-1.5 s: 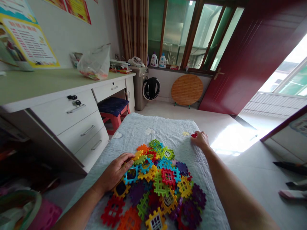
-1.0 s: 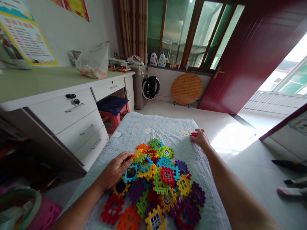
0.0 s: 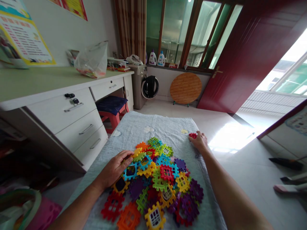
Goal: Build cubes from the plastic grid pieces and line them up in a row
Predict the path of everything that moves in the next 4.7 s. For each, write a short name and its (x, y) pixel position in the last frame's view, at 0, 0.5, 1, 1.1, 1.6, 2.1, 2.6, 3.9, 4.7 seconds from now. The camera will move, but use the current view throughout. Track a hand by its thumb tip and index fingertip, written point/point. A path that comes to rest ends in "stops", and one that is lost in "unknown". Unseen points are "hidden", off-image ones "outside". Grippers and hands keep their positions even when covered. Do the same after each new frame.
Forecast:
light blue grid piece: (164, 160) (164, 160) (164, 160) (164, 160) (164, 160) (162, 161) (182, 147) (182, 153) (182, 153)
red window grid piece: (166, 172) (166, 172) (166, 172) (166, 172) (166, 172) (166, 172) (166, 172) (164, 164) (163, 160)
right hand: (190, 137)/(196, 132) (190, 136)/(195, 133) (174, 157)/(171, 150) (175, 160)/(172, 156) (169, 161)/(166, 154) (165, 164)/(164, 157) (186, 147)/(184, 148) (167, 171)/(165, 164) (171, 181)/(170, 170)

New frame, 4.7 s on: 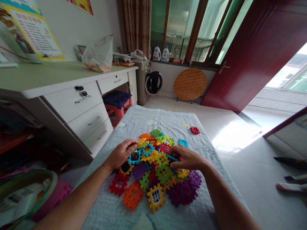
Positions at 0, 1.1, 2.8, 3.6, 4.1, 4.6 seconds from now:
light blue grid piece: (183, 143) (184, 144) (185, 130) stops
light blue grid piece: (173, 158) (184, 142) (185, 129) stops
right hand: (172, 166)/(171, 157) (183, 145)/(182, 141) (191, 130)/(188, 120) (189, 133)/(185, 123) (196, 134)/(192, 129) (195, 133)/(191, 125)

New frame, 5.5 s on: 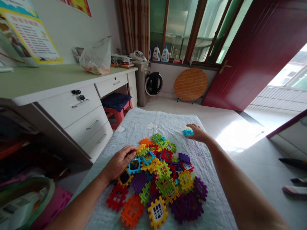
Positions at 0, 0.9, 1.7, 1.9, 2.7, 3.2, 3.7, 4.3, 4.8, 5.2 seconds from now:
dark purple grid piece: (184, 158) (184, 158) (184, 158) (184, 158) (186, 155) (187, 153) (187, 150) (185, 153) (187, 155) (189, 151)
right hand: (189, 137)/(186, 127) (190, 137)/(184, 127) (188, 138)/(184, 127) (184, 153)/(180, 143) (186, 157)/(186, 156) (181, 161)/(180, 158) (179, 169)/(174, 169) (187, 151)/(185, 151) (187, 163)/(185, 154) (193, 148)/(191, 145)

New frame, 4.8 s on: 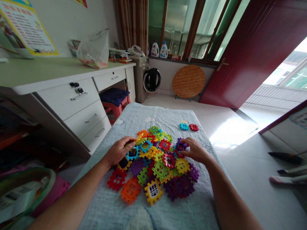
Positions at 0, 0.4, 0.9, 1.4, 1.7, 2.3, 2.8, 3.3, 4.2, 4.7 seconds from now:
dark purple grid piece: (182, 144) (184, 141) (184, 142) (183, 142) (183, 142) (180, 128) (176, 126) stops
left hand: (135, 143)/(137, 141) (135, 143)/(137, 141) (135, 143)/(138, 140) (135, 143)/(138, 141) (135, 143)/(138, 141) (135, 143)/(137, 141) (135, 143)/(137, 141) (135, 143)/(137, 141) (137, 150)/(139, 139) (136, 146)/(137, 139)
right hand: (182, 152)/(180, 144) (188, 138)/(186, 136) (186, 147)/(185, 138) (184, 147)/(180, 138) (184, 147)/(180, 138) (180, 134)/(178, 127) (177, 125)/(177, 118) (175, 130)/(173, 124) (163, 149)/(161, 132) (164, 144)/(159, 141)

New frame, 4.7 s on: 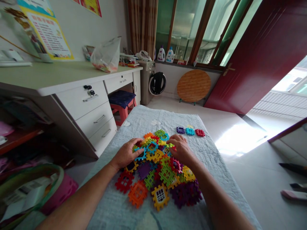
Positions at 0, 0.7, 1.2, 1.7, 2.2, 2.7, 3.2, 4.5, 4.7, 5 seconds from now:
left hand: (144, 149)/(144, 142) (140, 144)/(142, 140) (136, 142)/(137, 139) (139, 144)/(139, 141) (145, 175)/(146, 168) (139, 183)/(147, 179) (140, 175)/(148, 169) (150, 169)/(158, 168) (152, 171)/(157, 173) (149, 169)/(157, 163)
right hand: (170, 148)/(165, 145) (173, 147)/(169, 147) (175, 146)/(173, 143) (177, 143)/(176, 140) (189, 147)/(185, 142) stops

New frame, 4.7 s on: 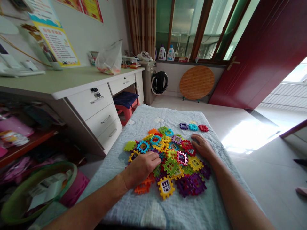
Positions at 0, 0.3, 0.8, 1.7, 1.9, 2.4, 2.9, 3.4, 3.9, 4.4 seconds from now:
purple grid piece: hidden hidden (153, 151) (183, 129) (177, 137) (176, 138) (179, 122) (175, 125) stops
left hand: (157, 164)/(161, 166) (154, 163)/(161, 157) (156, 156)/(161, 146) (148, 129)/(150, 128) (139, 129)/(140, 130) (138, 130)/(139, 132) stops
right hand: (192, 141)/(190, 137) (192, 141)/(190, 138) (193, 138)/(191, 135) (184, 137)/(179, 125) (183, 142)/(174, 134) (174, 143)/(174, 134) (178, 127)/(177, 119) (176, 128)/(174, 120) stops

